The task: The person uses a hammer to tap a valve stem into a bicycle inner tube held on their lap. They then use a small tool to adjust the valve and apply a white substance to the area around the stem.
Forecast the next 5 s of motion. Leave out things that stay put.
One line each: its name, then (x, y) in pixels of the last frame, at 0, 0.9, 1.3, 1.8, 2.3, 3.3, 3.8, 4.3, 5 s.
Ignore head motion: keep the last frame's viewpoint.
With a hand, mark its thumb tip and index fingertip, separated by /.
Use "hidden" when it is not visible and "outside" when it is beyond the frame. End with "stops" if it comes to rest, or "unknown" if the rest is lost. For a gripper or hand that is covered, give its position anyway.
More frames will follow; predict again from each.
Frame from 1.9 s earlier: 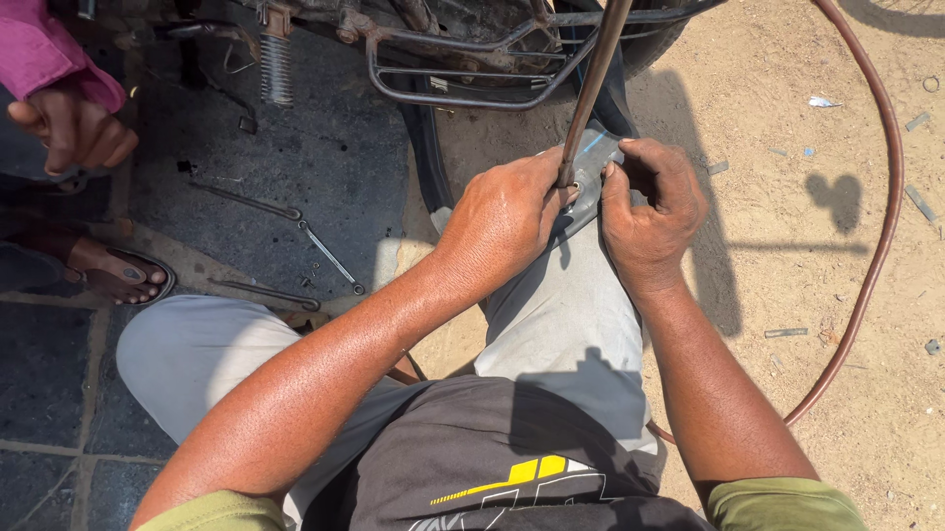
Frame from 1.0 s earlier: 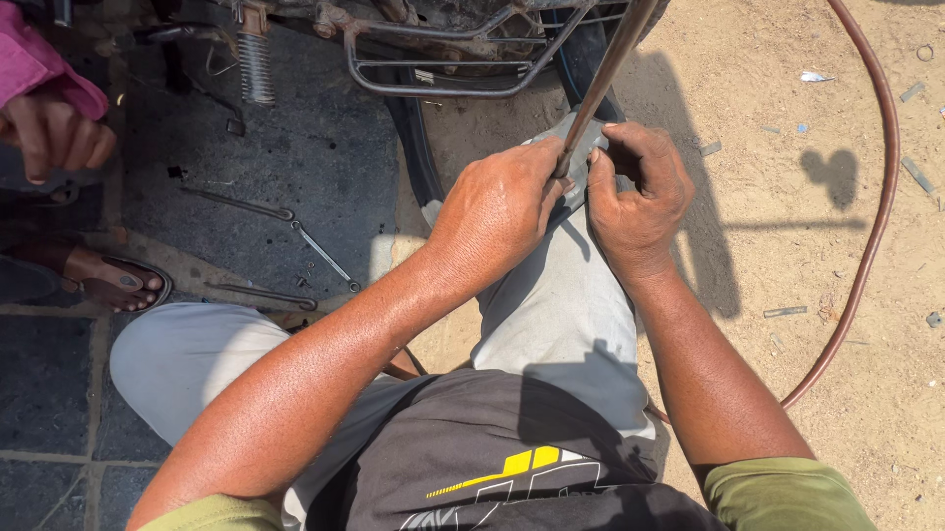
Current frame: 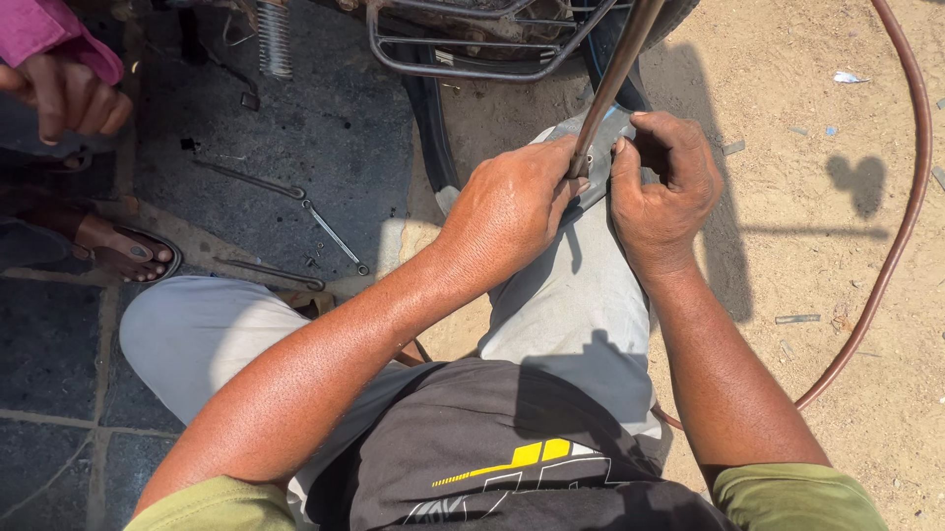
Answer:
long metal tire lever: (614, 78) (347, 165) (345, 201) (333, 249) (345, 219) stops
grey rubber inner tube with brass valve: (596, 165) (563, 181) (560, 183) (547, 183) (556, 181) (549, 209) (554, 203) (554, 197) (552, 195)
left hand: (581, 188)/(583, 149) (416, 192)/(416, 189) (349, 203)/(362, 198) (355, 230)/(358, 223) (556, 198)/(531, 166) (546, 247)/(539, 214) (539, 214)/(538, 212) (543, 207)/(529, 204) (535, 203)/(530, 205)
right hand: (629, 146)/(636, 126) (629, 142)/(639, 122) (636, 144)/(640, 129) (622, 140)/(632, 125) (618, 141)/(632, 122) (608, 185)/(618, 166) (607, 180)/(617, 163) stops

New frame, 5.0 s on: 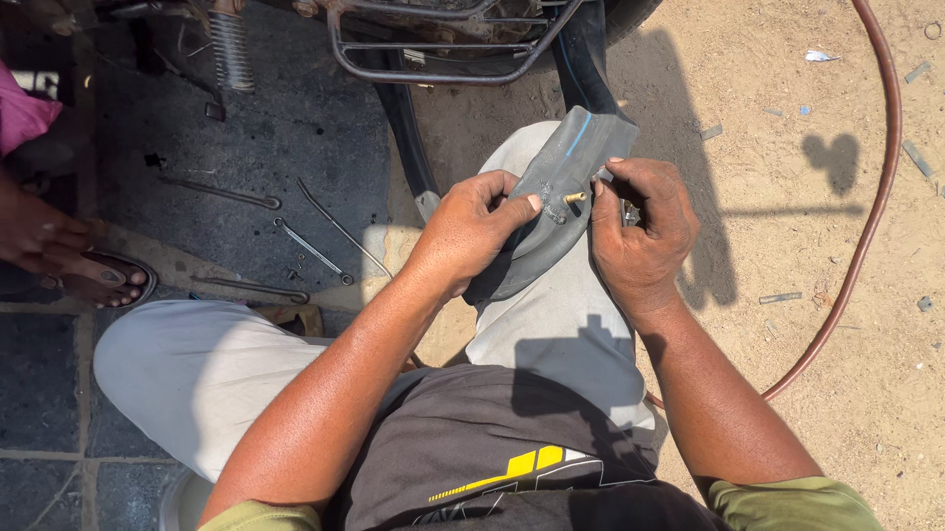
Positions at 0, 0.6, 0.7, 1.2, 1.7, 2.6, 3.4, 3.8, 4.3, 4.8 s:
small silvery-white glue tube: (602, 174) (608, 170) (612, 171) (609, 224) (578, 216) (566, 210) (572, 216) (574, 221) (573, 223) (562, 223)
left hand: (536, 209)/(530, 210) (549, 244)/(529, 214) (546, 241)/(532, 213) (536, 239)/(521, 212) (535, 244)/(495, 209) (543, 262)/(535, 239) (540, 262)/(534, 239) (540, 261)/(532, 241) (537, 259)/(529, 239) (534, 253)/(526, 235)
right hand: (603, 183)/(612, 167) (609, 180)/(652, 139) (614, 183)/(643, 150) (602, 232)/(616, 218) (574, 223)/(582, 210) (566, 217)/(574, 208) (573, 220)/(581, 216) (571, 225)/(579, 221) (572, 228)/(580, 224) (563, 230)/(571, 224)

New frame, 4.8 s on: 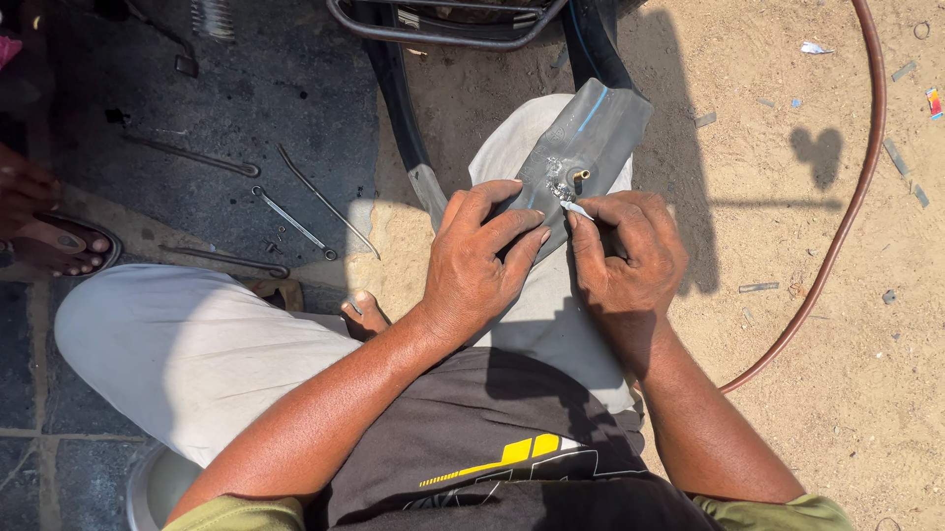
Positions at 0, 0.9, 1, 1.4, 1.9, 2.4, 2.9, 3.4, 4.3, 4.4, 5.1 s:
small silvery-white glue tube: (577, 209) (580, 207) (576, 210) (581, 211) (587, 205) (571, 197) (571, 200) (563, 184) (566, 171) (563, 177) (575, 163)
left hand: (545, 240)/(538, 221) (538, 215)/(514, 195) (540, 215)/(511, 191) (541, 214)/(507, 183) (543, 215)/(508, 186) (553, 218)/(538, 190) (554, 218)/(544, 197) stops
right hand: (578, 217)/(586, 211) (581, 214)/(587, 208) (577, 218)/(582, 212) (578, 217)/(586, 210) (585, 212)/(594, 206) (569, 207)/(579, 193) (572, 208)/(579, 192) (563, 191)/(572, 176) (564, 177)/(573, 165) (562, 183)/(571, 170) (577, 169)/(586, 169)

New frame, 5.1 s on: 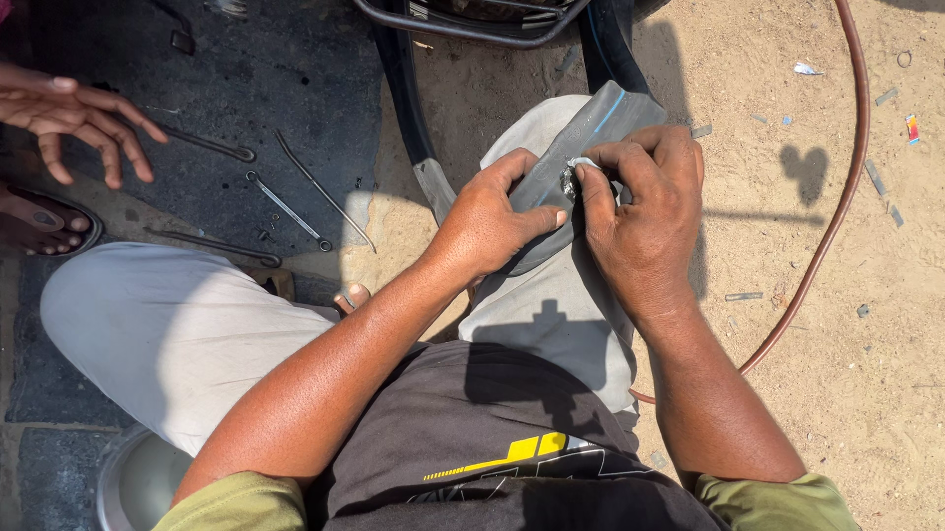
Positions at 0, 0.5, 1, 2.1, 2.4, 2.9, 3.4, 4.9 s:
small silvery-white glue tube: (583, 164) (591, 159) (592, 156) (595, 146) (590, 147) (591, 144) (585, 154) (589, 171)
left hand: (564, 219)/(548, 190) (564, 221)/(549, 183) (566, 220)/(559, 155) (561, 223)/(559, 163) (560, 223)/(559, 163) (558, 224)/(557, 163) (560, 222)/(557, 162) (562, 220)/(549, 183)
right hand: (585, 169)/(595, 170) (590, 165)/(602, 164) (592, 165)/(603, 166) (595, 153)/(608, 146) (590, 154)/(607, 148) (591, 156)/(607, 150) (584, 166)/(601, 159) (588, 181)/(602, 174)

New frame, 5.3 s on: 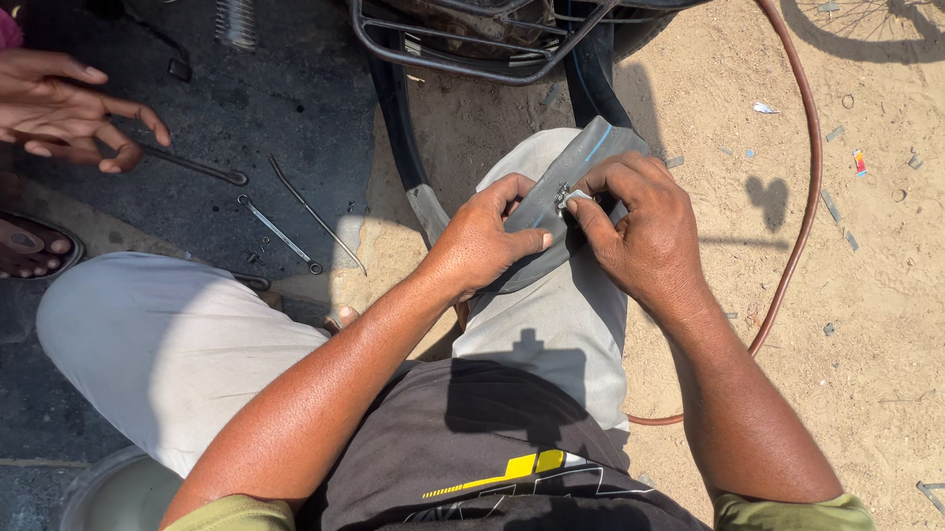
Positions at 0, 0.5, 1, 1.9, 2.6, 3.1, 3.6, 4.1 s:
small silvery-white glue tube: (577, 196) (576, 193) (582, 186) (584, 181) (595, 173) (581, 174) (593, 168) (618, 169)
left hand: (551, 243)/(544, 207) (552, 240)/(542, 196) (552, 243)/(539, 198) (554, 241)/(541, 197) (556, 241)/(540, 206) (556, 241)/(541, 210) (557, 241)/(542, 207) (541, 257)/(520, 216)
right hand: (575, 206)/(589, 197) (573, 202)/(587, 198) (580, 194)/(591, 191) (581, 188)/(594, 190) (594, 178)/(606, 174) (579, 184)/(595, 181) (593, 177)/(603, 174) (612, 178)/(619, 176)

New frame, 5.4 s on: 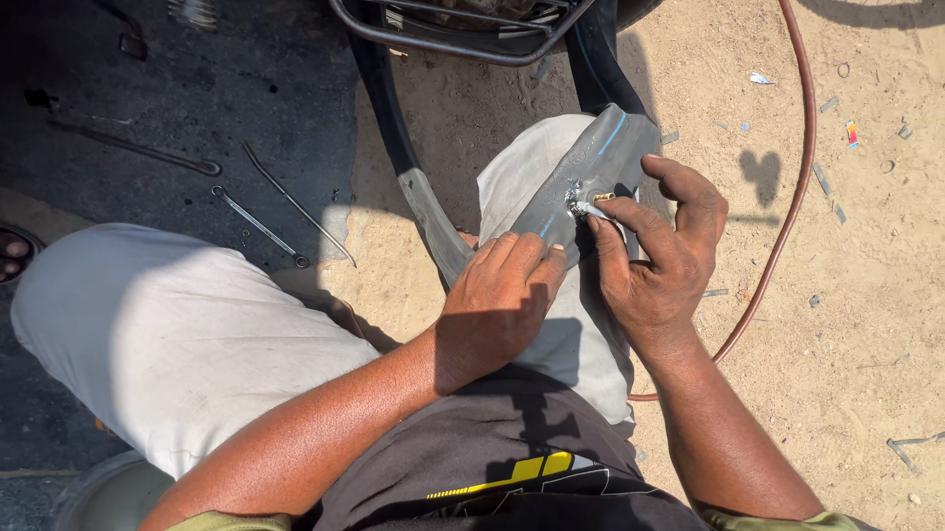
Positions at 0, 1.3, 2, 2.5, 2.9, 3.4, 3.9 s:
small silvery-white glue tube: (595, 212) (594, 212) (631, 211) (608, 220) (582, 222) (575, 222) (594, 218)
left hand: (553, 276)/(556, 248) (551, 274)/(557, 249) (562, 238)/(525, 183) (556, 243)/(534, 215) (551, 240)/(538, 201) stops
right hand: (592, 223)/(601, 210) (588, 221)/(598, 213) (626, 212)/(636, 206) (602, 224)/(611, 213) (580, 229)/(589, 216) (577, 234)/(587, 221) (592, 228)/(600, 217)

